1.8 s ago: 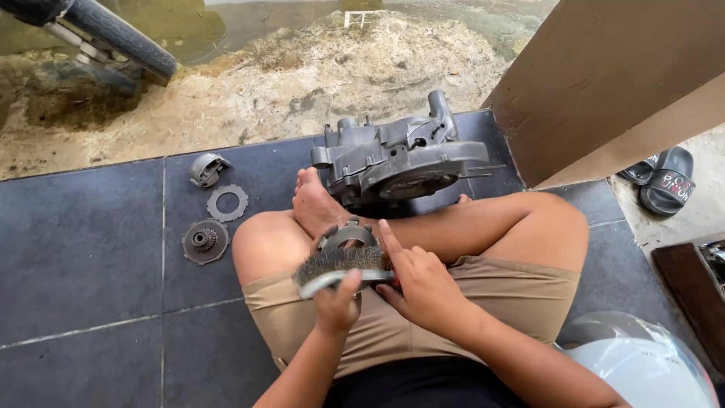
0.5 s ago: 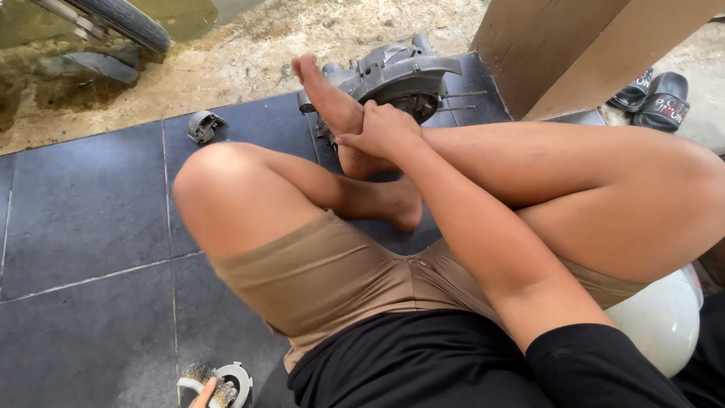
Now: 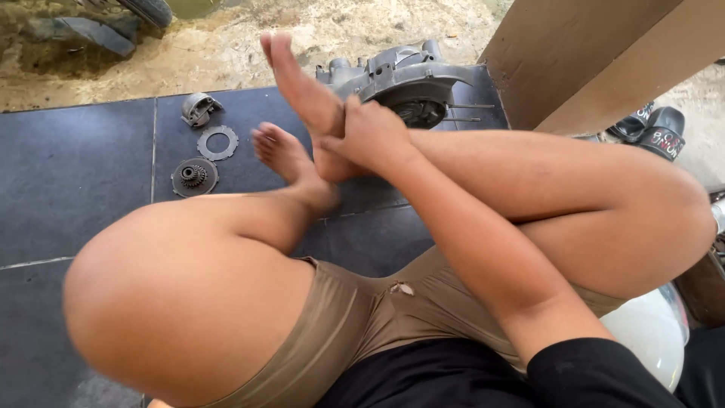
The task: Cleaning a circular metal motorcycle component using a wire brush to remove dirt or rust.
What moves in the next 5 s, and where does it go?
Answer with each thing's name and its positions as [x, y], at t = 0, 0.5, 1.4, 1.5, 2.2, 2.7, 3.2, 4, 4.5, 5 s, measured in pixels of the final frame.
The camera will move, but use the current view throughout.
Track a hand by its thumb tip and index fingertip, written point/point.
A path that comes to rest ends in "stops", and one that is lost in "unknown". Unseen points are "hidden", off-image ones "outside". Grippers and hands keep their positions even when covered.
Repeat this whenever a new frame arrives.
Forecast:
toothed metal clutch ring: hidden hidden [281, 162] [322, 139] outside [360, 3] [367, 8] [381, 28] [380, 36] [379, 35]
red-handled wire brush: hidden hidden [261, 167] [303, 150] [372, 15] [405, 52] [396, 49] [377, 37] [382, 45] [390, 30]
right hand: [323, 144]/[361, 119] [544, 208]/[522, 167] [381, 140]/[368, 112] [386, 93]/[379, 63] [394, 47]/[399, 6] [418, 84]/[432, 51] [413, 83]/[410, 56] [400, 73]/[392, 42] [405, 77]/[398, 43] [410, 69]/[403, 33]

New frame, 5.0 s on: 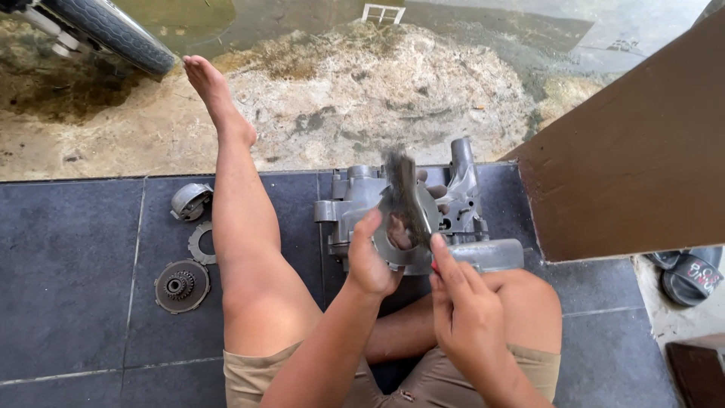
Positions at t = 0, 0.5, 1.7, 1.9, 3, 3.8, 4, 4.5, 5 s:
toothed metal clutch ring: [402, 227] [393, 215] [386, 221] [412, 235] [386, 210] [375, 214] [395, 228] [383, 227] [390, 231]
red-handled wire brush: [418, 221] [421, 220] [441, 230] [457, 213] [438, 214] [424, 225] [456, 208] [429, 224] [439, 210]
left hand: [372, 212]/[418, 173] [380, 235]/[383, 187] [370, 233]/[381, 198] [391, 242]/[414, 205] [365, 222]/[383, 179] [347, 226]/[360, 159] [361, 229]/[380, 168] [365, 206]/[394, 190] [360, 208]/[375, 204]
right hand: [438, 281]/[436, 238] [446, 277]/[445, 236] [460, 286]/[467, 247] [467, 271]/[478, 232] [453, 270]/[458, 231] [440, 289]/[449, 244] [458, 272]/[473, 227] [450, 281]/[453, 238] [453, 271]/[458, 229]

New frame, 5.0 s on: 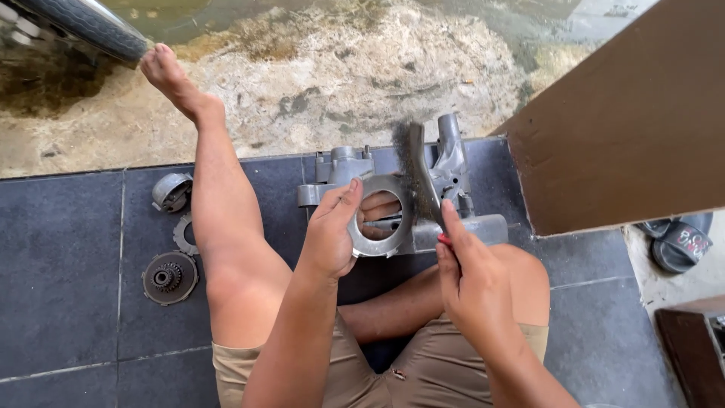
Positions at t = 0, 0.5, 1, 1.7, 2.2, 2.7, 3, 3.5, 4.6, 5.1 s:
toothed metal clutch ring: [378, 215] [385, 213] [353, 202] [371, 216] [366, 218] [358, 215] [369, 228] [379, 234] [403, 246] [404, 242]
red-handled wire brush: [426, 193] [426, 202] [393, 239] [414, 245] [397, 246] [451, 239] [420, 247] [421, 254] [387, 281] [396, 274]
left hand: [346, 192]/[363, 188] [357, 191]/[368, 185] [303, 179]/[359, 139] [310, 204]/[376, 151] [312, 210]/[368, 151] [310, 217]/[347, 151] [327, 233]/[375, 168] [341, 242]/[396, 167] [344, 216]/[431, 210] [318, 215]/[438, 205]
right hand: [441, 254]/[445, 212] [443, 258]/[447, 214] [428, 293]/[425, 251] [434, 302]/[432, 268] [427, 295]/[427, 262] [448, 287]/[453, 265] [431, 294]/[432, 273] [420, 298]/[423, 278] [405, 317]/[405, 298] [410, 312]/[413, 288]

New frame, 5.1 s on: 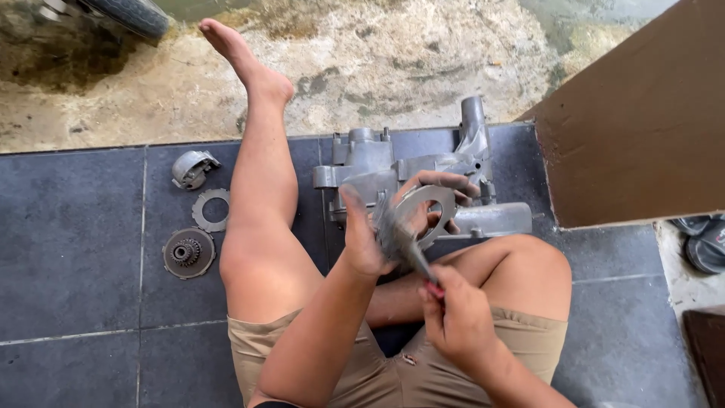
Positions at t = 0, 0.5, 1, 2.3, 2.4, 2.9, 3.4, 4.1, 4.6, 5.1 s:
toothed metal clutch ring: [423, 219] [420, 212] [413, 225] [419, 212] [417, 207] [404, 193] [393, 193] [390, 205] [411, 228] [463, 263]
red-handled wire brush: [412, 254] [410, 240] [439, 213] [477, 191] [473, 201] [447, 228] [432, 214] [434, 248] [434, 284] [481, 304]
left hand: [336, 189]/[458, 182] [362, 198]/[445, 167] [371, 197]/[446, 176] [406, 234]/[431, 181] [405, 233]/[429, 176] [394, 219]/[397, 203] [383, 199]/[401, 139] [341, 210]/[407, 146] [360, 236]/[429, 172] [406, 277]/[502, 236]
right hand: [425, 292]/[429, 268] [431, 284]/[434, 261] [442, 271]/[447, 244] [467, 254]/[481, 228] [465, 265]/[479, 240] [449, 279]/[455, 257] [442, 273]/[445, 248] [442, 277]/[443, 261] [472, 278]/[469, 254] [510, 259]/[523, 238]

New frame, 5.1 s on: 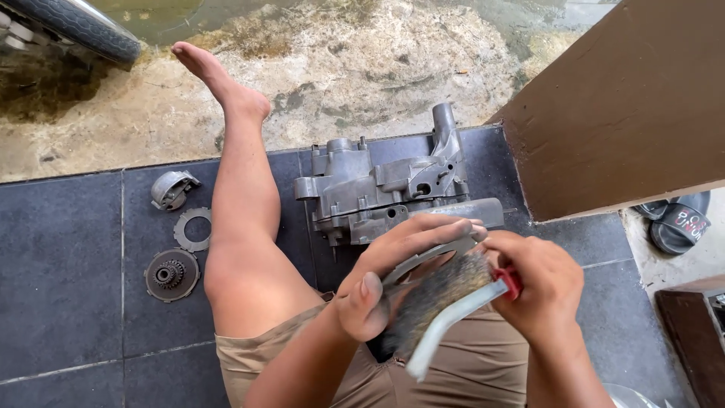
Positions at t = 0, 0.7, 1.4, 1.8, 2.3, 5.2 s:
toothed metal clutch ring: [428, 261] [455, 262] [430, 257] [448, 243] [452, 240] [383, 233]
red-handled wire brush: [459, 304] [521, 260] [499, 233] [500, 255] [492, 260] [424, 262]
left hand: [374, 276]/[464, 233] [415, 286]/[488, 235] [409, 267]/[454, 228] [421, 254]/[467, 224] [429, 261]/[467, 229] [373, 240]/[369, 194]
right hand: [483, 258]/[492, 237] [533, 205]/[547, 194] [556, 224]/[543, 187] [527, 234]/[522, 216] [509, 230]/[511, 214] outside/[668, 363]

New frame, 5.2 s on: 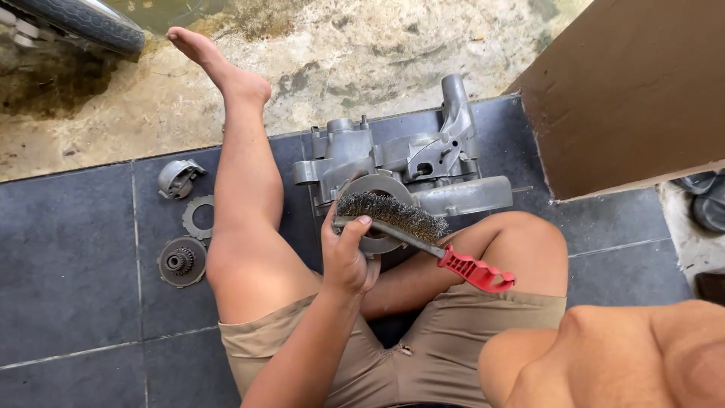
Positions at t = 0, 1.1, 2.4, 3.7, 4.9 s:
toothed metal clutch ring: [376, 213] [366, 196] [403, 246] [407, 240] [404, 259]
red-handled wire brush: [421, 240] [416, 190] [460, 236] [445, 264] [466, 247]
left hand: [366, 222]/[360, 173] [300, 198]/[357, 126] [344, 250]/[418, 179] [342, 255]/[412, 193] [326, 288]/[416, 210]

